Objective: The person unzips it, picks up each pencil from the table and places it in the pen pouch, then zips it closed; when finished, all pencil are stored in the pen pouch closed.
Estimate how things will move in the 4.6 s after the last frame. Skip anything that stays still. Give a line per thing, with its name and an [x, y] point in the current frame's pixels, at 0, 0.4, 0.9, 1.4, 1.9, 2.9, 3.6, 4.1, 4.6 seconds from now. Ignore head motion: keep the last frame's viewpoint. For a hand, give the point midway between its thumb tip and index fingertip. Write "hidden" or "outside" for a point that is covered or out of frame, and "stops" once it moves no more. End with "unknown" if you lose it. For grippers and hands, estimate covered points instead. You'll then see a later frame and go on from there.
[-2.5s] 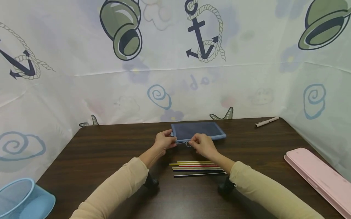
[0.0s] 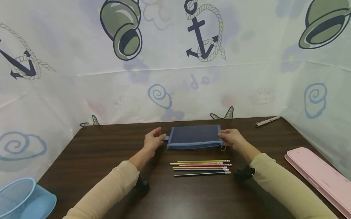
blue mesh zipper pouch: [195, 137] [196, 133] [194, 132] [191, 130] [193, 131] [199, 133] [198, 133] [198, 135] [201, 136]
yellow pencil: [203, 161] [203, 161] [203, 161] [203, 161] [203, 161] [202, 162] [180, 146] [192, 139] [199, 141]
left hand: [161, 131] [183, 143] [187, 140] [187, 136] [190, 137] [186, 162] [171, 151] [188, 140] [196, 139]
right hand: [215, 133] [215, 133] [213, 134] [207, 128] [198, 136] [207, 131] [205, 132] [201, 135] [200, 137]

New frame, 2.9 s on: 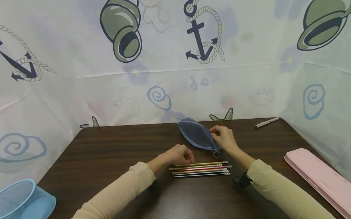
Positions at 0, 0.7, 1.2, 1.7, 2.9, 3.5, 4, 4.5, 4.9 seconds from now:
yellow pencil: [202, 164] [179, 148] [192, 140] [199, 142] hidden hidden hidden hidden hidden
yellow pencil: [195, 167] [195, 167] [195, 167] [195, 167] [195, 167] [184, 173] [174, 162] [190, 145] [195, 144]
left hand: [186, 164] [171, 152] [188, 141] [195, 141] [186, 166] [182, 170] [174, 159] [188, 142] [191, 139]
right hand: [206, 132] [205, 134] [201, 137] [199, 139] stops

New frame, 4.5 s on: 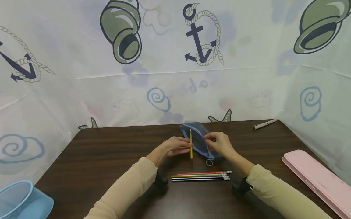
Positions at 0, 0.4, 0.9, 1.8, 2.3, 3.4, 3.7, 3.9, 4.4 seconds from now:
yellow pencil: [191, 144] [196, 143] [201, 143] hidden hidden hidden hidden hidden hidden
red pencil: [203, 173] [203, 173] [203, 173] [203, 173] [202, 174] [195, 171] [186, 163] [179, 155] [190, 144]
left hand: [187, 142] [190, 140] [193, 139] [190, 169] [189, 173] [179, 170] [171, 166] [169, 159] [186, 145]

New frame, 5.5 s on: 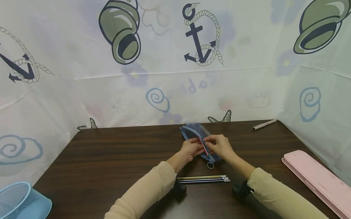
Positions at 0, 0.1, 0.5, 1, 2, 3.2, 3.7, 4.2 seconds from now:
yellow pencil: [199, 177] [199, 177] [199, 177] [199, 177] [198, 178] [186, 148] [197, 145] hidden
left hand: [197, 142] [197, 142] [197, 146] [187, 171] [185, 177] [182, 149] [192, 143] [199, 145]

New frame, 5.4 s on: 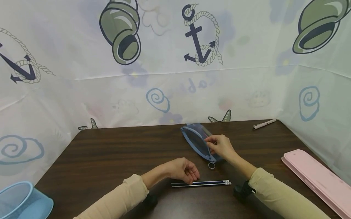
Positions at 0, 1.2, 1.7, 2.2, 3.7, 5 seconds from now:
dark blue pencil: [200, 182] [192, 169] [183, 153] [193, 146] hidden hidden
left hand: [190, 181] [182, 171] [178, 155] [188, 144] [198, 166] [190, 185]

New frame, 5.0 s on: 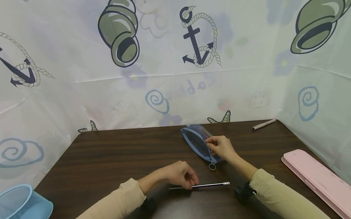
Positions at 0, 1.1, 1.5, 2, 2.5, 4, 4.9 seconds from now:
blue mesh zipper pouch: [200, 143] [200, 143] [200, 143] [200, 142] [200, 143] [203, 149] [204, 151]
black pencil: [199, 186] [190, 150] [195, 147] hidden hidden hidden hidden
left hand: [189, 186] [186, 148] [190, 145] [195, 144] [196, 143] [174, 142] [173, 148]
right hand: [202, 143] [201, 144] [201, 144] [201, 144] [201, 144] [209, 148] [227, 156]

